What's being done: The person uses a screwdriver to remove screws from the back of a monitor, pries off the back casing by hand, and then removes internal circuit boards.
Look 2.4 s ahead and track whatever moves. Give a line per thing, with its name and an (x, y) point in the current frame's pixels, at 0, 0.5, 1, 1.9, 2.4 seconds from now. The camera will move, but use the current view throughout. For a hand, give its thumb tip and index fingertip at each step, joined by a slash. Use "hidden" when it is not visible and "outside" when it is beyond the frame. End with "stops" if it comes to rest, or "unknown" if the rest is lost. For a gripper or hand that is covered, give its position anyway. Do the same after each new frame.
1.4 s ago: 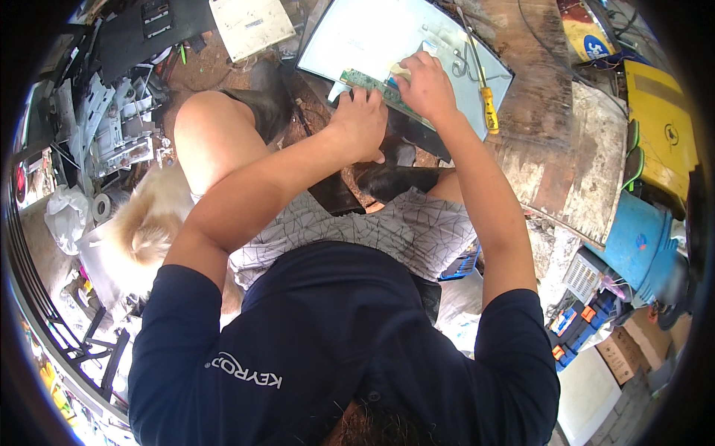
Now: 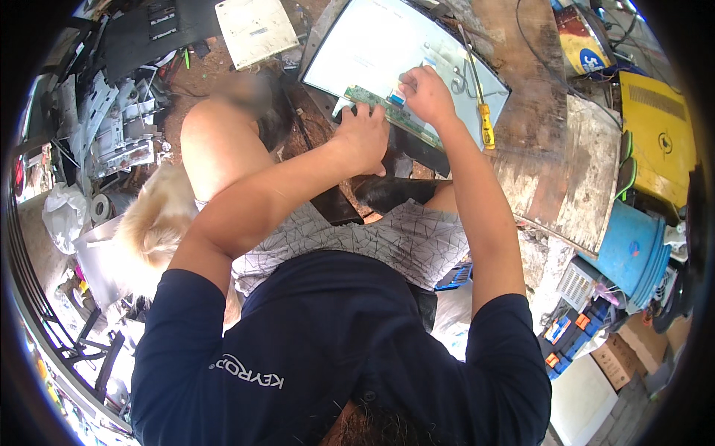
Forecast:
left hand: (378, 172)/(375, 119) (383, 166)/(373, 123) (374, 92)/(368, 61) (374, 109)/(380, 65) (374, 117)/(381, 68)

